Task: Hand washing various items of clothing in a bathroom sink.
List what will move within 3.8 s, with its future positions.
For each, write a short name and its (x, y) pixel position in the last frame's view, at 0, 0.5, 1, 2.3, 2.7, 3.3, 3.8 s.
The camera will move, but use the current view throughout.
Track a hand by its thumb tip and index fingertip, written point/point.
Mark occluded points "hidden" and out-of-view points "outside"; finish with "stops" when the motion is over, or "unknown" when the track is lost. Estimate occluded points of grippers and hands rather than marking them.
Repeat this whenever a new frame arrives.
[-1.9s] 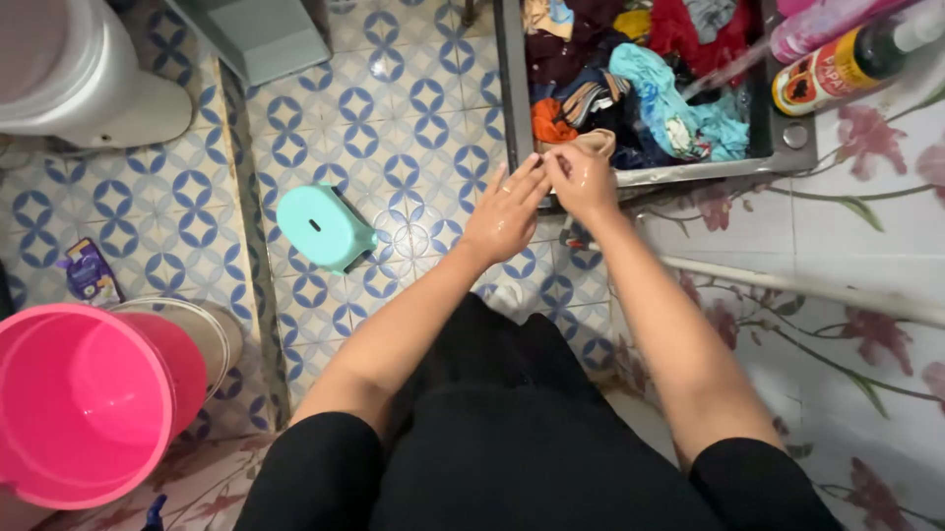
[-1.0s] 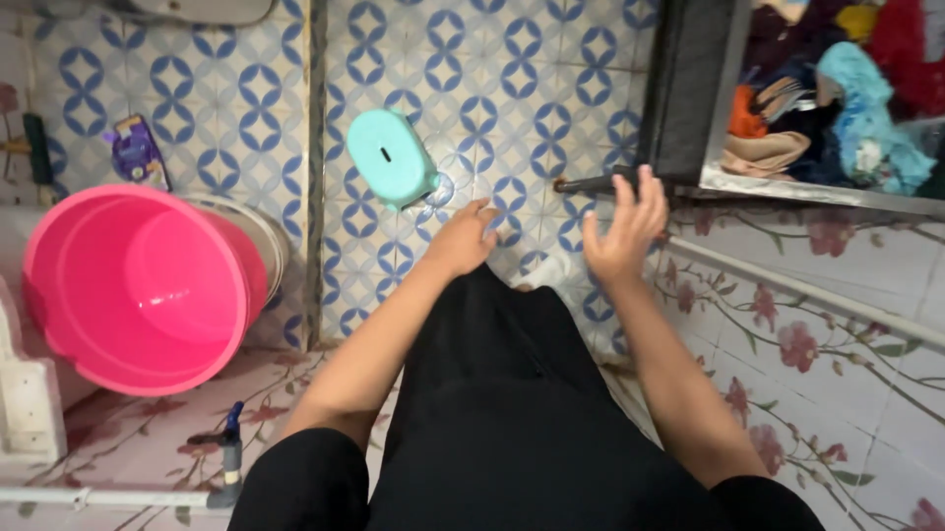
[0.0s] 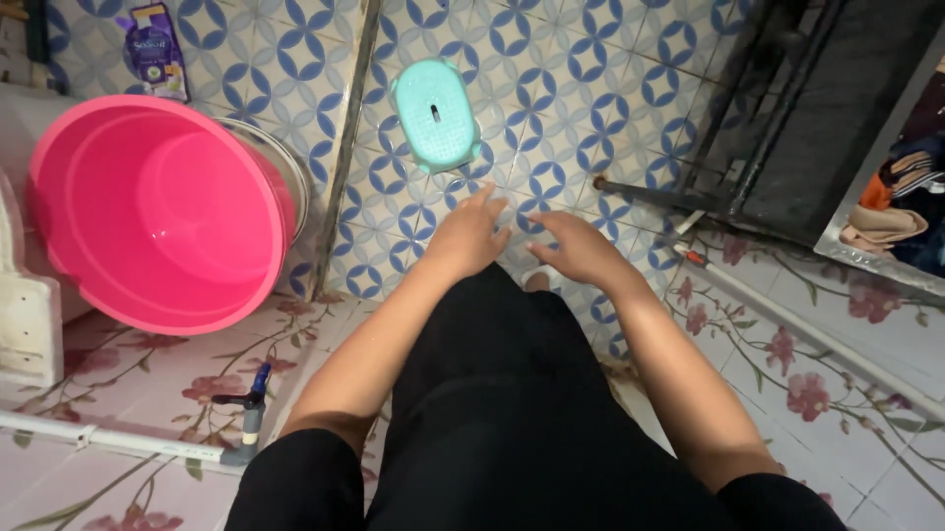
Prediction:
left hand: (507, 234)/(503, 200) (537, 250)/(538, 258) (485, 245)/(477, 214) (659, 77)/(653, 51) outside outside outside
right hand: (529, 248)/(529, 219) (601, 335)/(549, 253) (602, 239)/(603, 210) outside outside outside outside

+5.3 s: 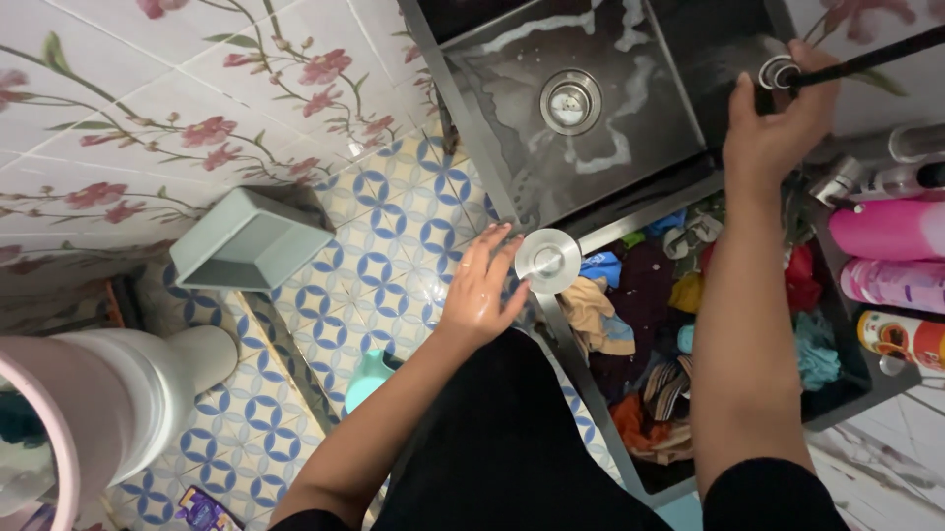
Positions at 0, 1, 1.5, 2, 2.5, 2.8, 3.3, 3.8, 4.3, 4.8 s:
steel pull-out faucet spray head: (774, 83) outside outside outside (605, 69) (597, 121) (624, 169) (632, 172) (678, 164) (725, 142)
left hand: (526, 284)/(518, 237) (524, 263)/(517, 226) (518, 267)/(513, 232) (516, 272)/(513, 236) (516, 268)/(515, 233) (517, 270)/(517, 234) (521, 273)/(519, 234) stops
right hand: (746, 86)/(794, 51) outside outside (633, 6)/outside (613, 76)/(651, 59) (609, 123)/(639, 101) (631, 168)/(658, 152) (639, 170)/(666, 156) (665, 169)/(695, 157) (703, 147)/(743, 142)

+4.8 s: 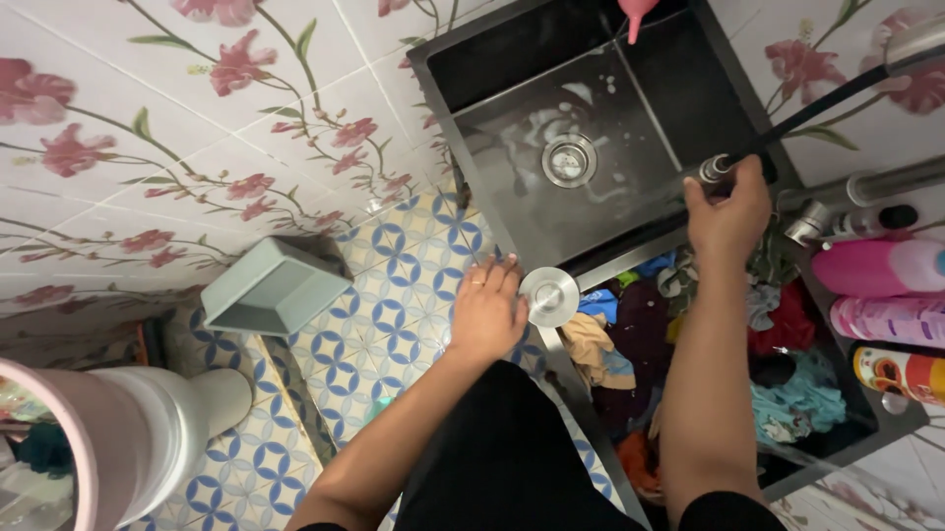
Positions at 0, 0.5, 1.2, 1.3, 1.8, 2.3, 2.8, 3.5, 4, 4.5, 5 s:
steel pull-out faucet spray head: (709, 176) (730, 163) (707, 175) (704, 180) (675, 214) (632, 213) (593, 71) outside (711, 10) (739, 95) (688, 162)
left hand: (522, 300)/(517, 265) (523, 295)/(519, 267) (525, 295)/(521, 265) (525, 293)/(521, 262) (504, 290)/(515, 260) (499, 284)/(514, 258) (481, 199)/(489, 180) (491, 179)/(500, 164) (508, 182)/(518, 166) (541, 259)/(556, 234) (551, 269)/(565, 243)
right hand: (686, 181)/(721, 175) (707, 171)/(750, 138) (692, 173)/(729, 170) (683, 181)/(720, 171) (658, 200)/(693, 197) (624, 210)/(654, 187) (598, 120)/(642, 94) (697, 63)/(751, 47) (687, 69)/(740, 46) (707, 137)/(750, 118) (658, 201)/(683, 180)

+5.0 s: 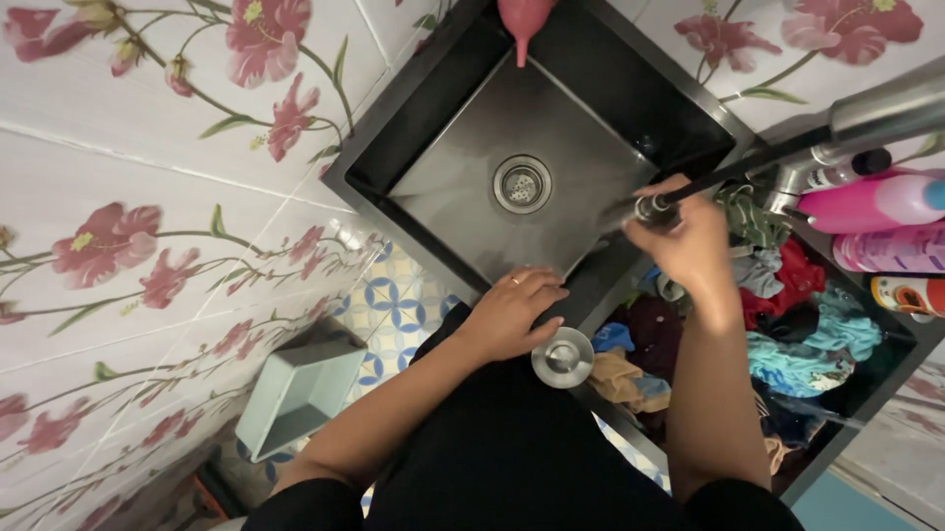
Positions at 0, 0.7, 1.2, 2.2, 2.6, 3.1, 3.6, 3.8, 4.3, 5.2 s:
steel pull-out faucet spray head: (638, 212) (574, 151) (666, 169) (759, 186) stops
round metal drain stopper: (561, 357) (561, 357) (568, 361) (589, 325) (587, 218) (530, 200) (505, 198) (510, 197) (536, 193) (542, 184)
steel faucet lever: (784, 202) (784, 202) (784, 202) (799, 222) (792, 219) (793, 219) (800, 207) stops
left hand: (559, 324)/(562, 295) (556, 388)/(591, 323) (543, 388)/(592, 336) (571, 365)/(595, 293) (586, 211)/(585, 217) (538, 223)/(521, 199) (505, 229)/(489, 179) (507, 219)/(498, 178) (518, 213)/(531, 167) (557, 215)/(561, 189)
right hand: (629, 227)/(642, 200) (572, 159)/(594, 130) (657, 179)/(689, 144) (789, 237)/(838, 231) (804, 234)/(817, 235) (806, 231)/(819, 235) (835, 206)/(842, 207) (815, 229)/(850, 218) (732, 321)/(770, 304) (757, 394)/(767, 389)

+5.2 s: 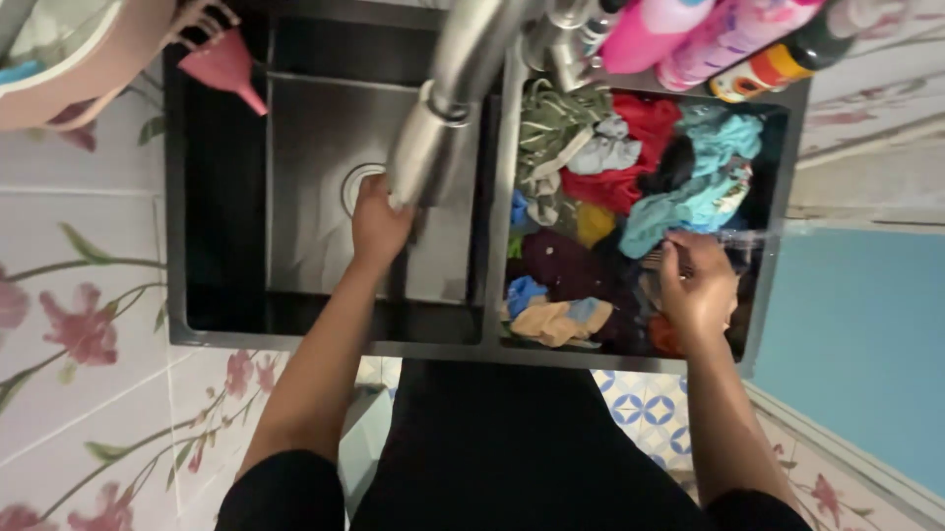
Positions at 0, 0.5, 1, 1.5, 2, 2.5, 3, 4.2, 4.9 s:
round metal drain stopper: (366, 192) (389, 194) stops
red cloth: (632, 155) (632, 155) (632, 155) (632, 155) (632, 121) (671, 156) (650, 217) (604, 177) (631, 219)
left hand: (408, 204)/(394, 178) (570, 260)/(576, 253) (601, 287)/(600, 278) (585, 277)/(585, 265) (588, 287)/(586, 276) (609, 220)/(604, 219) (613, 196)/(634, 184) (575, 214)/(581, 216) (589, 186)/(594, 181)
right hand: (670, 246)/(675, 235) outside outside outside (577, 182)/(575, 162) (652, 196)/(666, 198) (697, 181)/(667, 167) (607, 173)/(597, 161) (632, 223)/(638, 224)

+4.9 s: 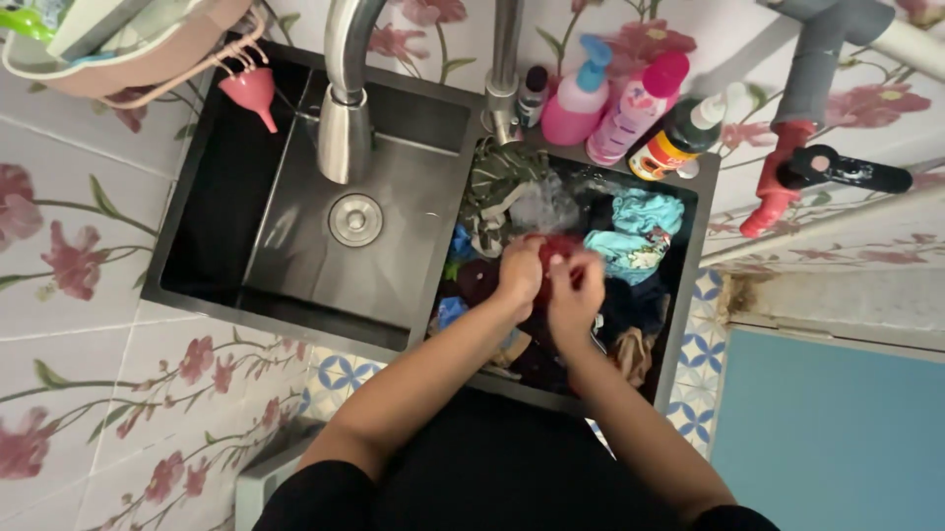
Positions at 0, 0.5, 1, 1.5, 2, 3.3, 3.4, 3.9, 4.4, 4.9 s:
red cloth: (554, 263) (572, 279) (558, 292) (395, 236) (377, 253) stops
light grey cloth: (545, 204) (545, 204) (545, 204) (545, 204) (558, 197) (560, 228) (550, 267) (563, 276) (560, 296) (408, 229)
left hand: (536, 236)/(545, 235) (591, 315)/(594, 277) (581, 319)/(586, 300) (422, 260)/(380, 237) (470, 259)/(465, 238) (535, 247)/(545, 255) (535, 232)/(555, 249) (580, 260)/(570, 230) (581, 333)/(589, 294) (442, 252)/(400, 216)
right hand: (552, 265)/(559, 268) (574, 256)/(572, 261) (552, 287)/(556, 273) (556, 214)/(574, 188) (585, 199)/(587, 180) (572, 230)/(582, 217) (554, 274)/(568, 254) (579, 259)/(575, 231) (567, 278)/(556, 268) (525, 253)/(521, 231)

